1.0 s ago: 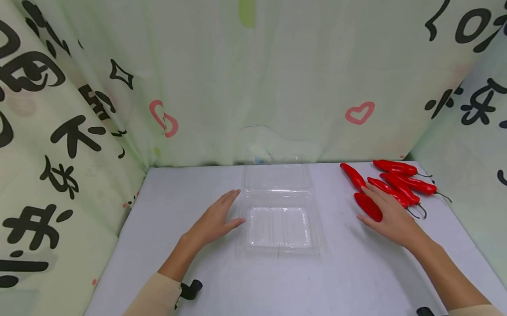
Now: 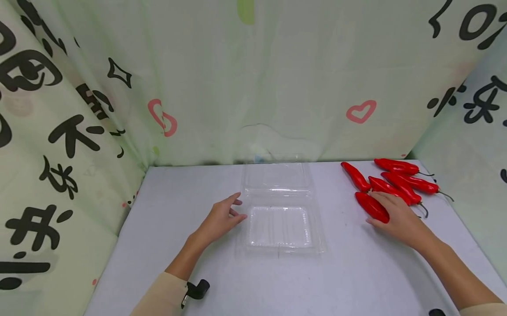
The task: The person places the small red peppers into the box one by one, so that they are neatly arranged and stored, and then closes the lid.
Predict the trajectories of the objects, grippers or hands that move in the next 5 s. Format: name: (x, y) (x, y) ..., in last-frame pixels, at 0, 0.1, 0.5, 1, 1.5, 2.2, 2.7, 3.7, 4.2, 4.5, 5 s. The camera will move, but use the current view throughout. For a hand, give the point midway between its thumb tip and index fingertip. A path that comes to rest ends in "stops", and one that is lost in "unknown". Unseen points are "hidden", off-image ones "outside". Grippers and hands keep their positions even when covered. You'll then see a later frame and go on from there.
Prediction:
small red pepper: (373, 208) (373, 208) (373, 208) (369, 209) (368, 210) (369, 207) (366, 202) (346, 190) (331, 187) (320, 190) (304, 193)
right hand: (376, 210) (376, 210) (378, 211) (375, 213) (375, 215) (375, 211) (374, 207) (358, 195) (344, 193) (334, 194) (320, 196)

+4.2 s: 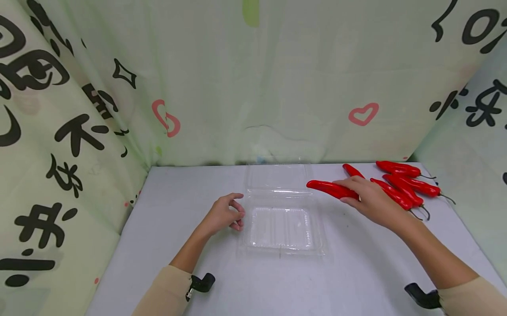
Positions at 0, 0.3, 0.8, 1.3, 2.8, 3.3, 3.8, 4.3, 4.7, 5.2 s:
small red pepper: (334, 189) (322, 191) (307, 194) (295, 197) (276, 209) stops
right hand: (346, 194) (336, 195) (322, 197) (309, 199) (291, 209) stops

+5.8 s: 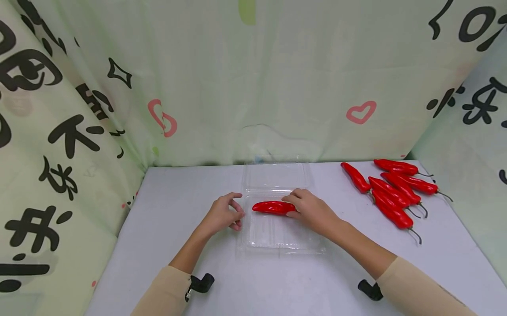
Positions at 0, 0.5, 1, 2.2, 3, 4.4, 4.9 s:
right hand: (295, 208) (310, 202) (344, 199) (399, 205) (403, 208) (401, 214) (401, 214)

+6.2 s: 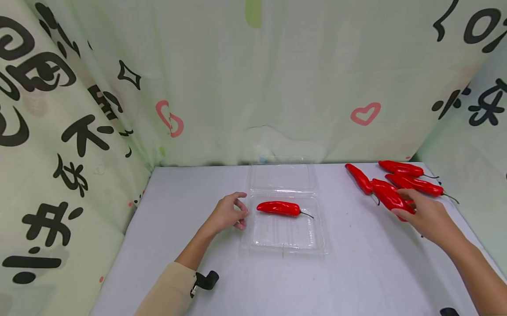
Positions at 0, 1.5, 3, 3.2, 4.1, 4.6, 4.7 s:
small red pepper: (395, 203) (330, 194) (283, 208) (280, 208) (280, 216) stops
right hand: (402, 204) (341, 198) (296, 208) (293, 210) (293, 218) stops

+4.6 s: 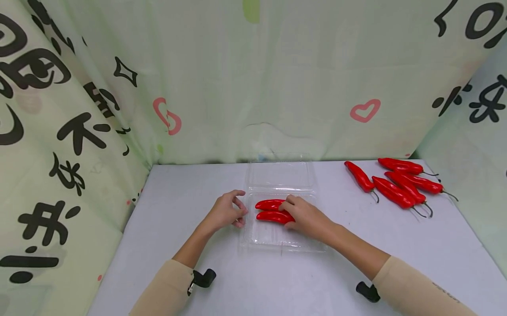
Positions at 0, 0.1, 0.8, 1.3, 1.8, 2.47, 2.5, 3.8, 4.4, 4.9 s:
right hand: (291, 219) (291, 219) (292, 218) (293, 218) (291, 218) (293, 217) (293, 217) (310, 206) (341, 188) (360, 177)

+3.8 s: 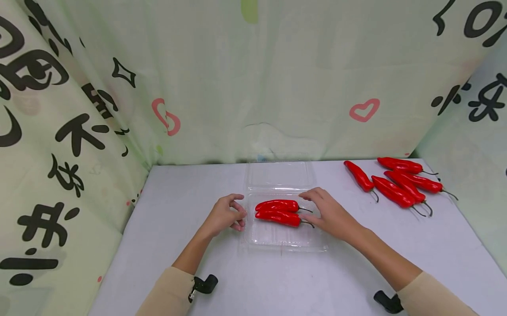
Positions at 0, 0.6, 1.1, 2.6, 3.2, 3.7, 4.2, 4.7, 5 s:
right hand: (310, 206) (341, 188) (360, 177) (359, 180) (361, 180) (361, 180) (364, 180) (369, 180) (369, 181)

